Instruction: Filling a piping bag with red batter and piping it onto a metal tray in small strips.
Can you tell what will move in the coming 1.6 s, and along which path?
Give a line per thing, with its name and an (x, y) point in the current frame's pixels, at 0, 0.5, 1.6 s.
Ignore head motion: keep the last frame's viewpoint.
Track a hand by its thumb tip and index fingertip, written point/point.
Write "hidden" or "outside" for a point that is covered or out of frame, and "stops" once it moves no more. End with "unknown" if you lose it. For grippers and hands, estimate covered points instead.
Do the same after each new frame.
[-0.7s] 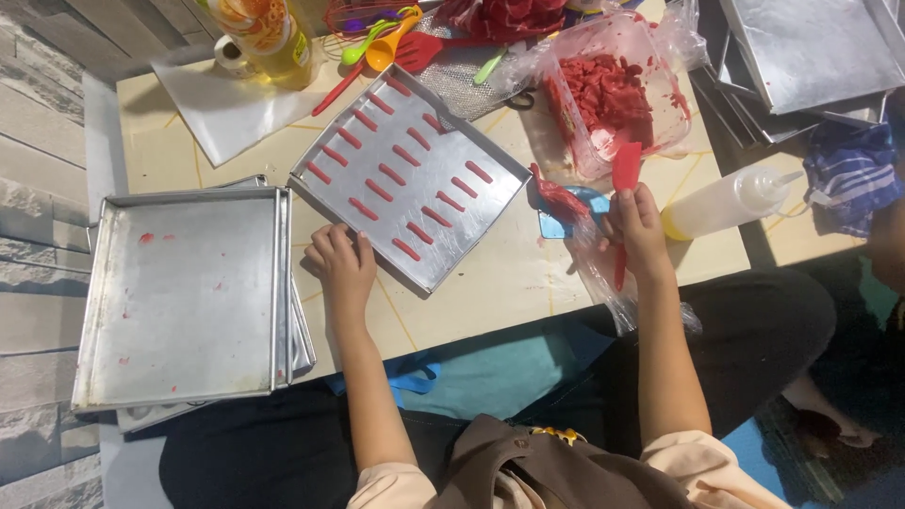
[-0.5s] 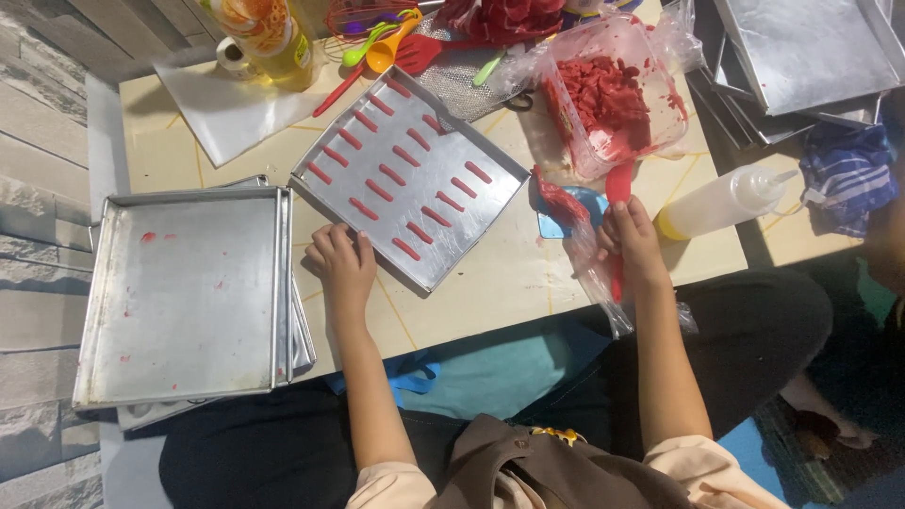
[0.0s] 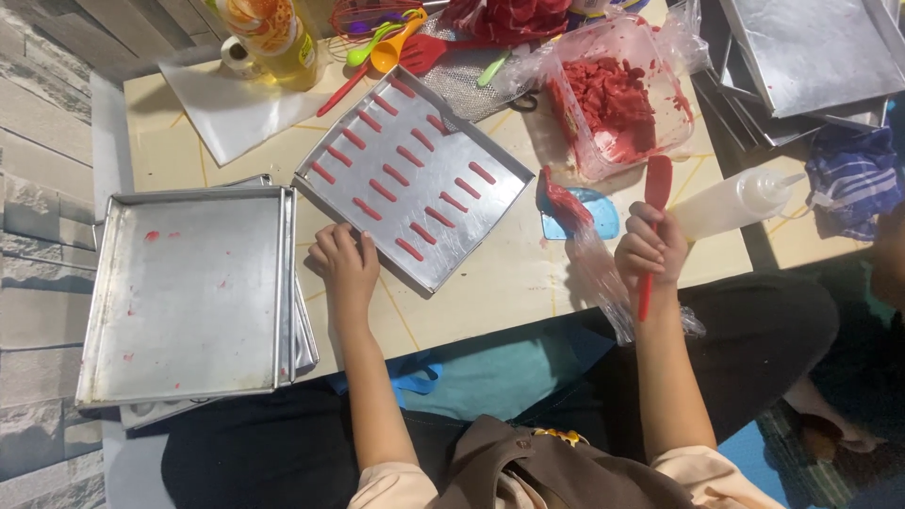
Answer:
red silicone spatula: (652, 233) (616, 211) (613, 234)
right hand: (666, 207)/(662, 218) (620, 188)/(611, 208) (613, 206)/(603, 226)

